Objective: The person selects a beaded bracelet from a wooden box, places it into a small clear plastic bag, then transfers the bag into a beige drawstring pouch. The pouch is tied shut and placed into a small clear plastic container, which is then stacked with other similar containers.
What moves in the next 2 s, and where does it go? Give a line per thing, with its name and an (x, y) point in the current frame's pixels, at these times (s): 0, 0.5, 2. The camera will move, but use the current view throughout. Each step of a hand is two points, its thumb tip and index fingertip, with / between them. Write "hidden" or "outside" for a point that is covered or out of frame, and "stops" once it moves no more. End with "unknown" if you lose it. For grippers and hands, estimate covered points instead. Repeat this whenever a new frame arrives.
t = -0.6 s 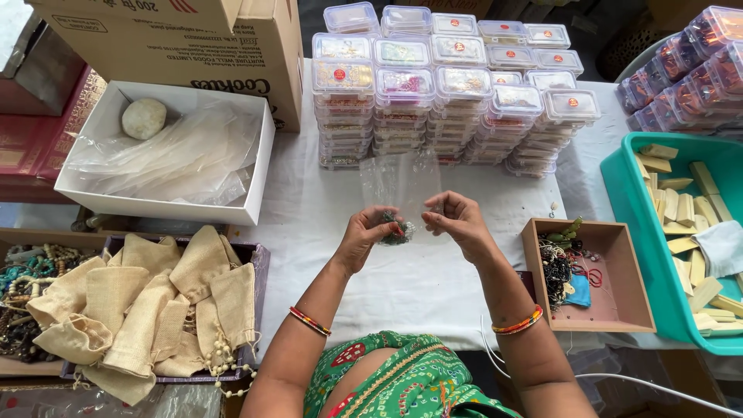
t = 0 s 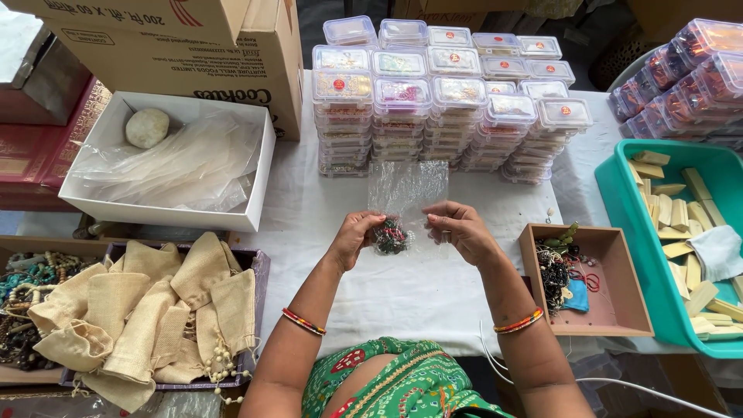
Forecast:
small clear plastic bag: (407, 204) (409, 212) (409, 227)
left hand: (383, 217)/(395, 219) (385, 218)/(393, 214) (388, 219)/(386, 201)

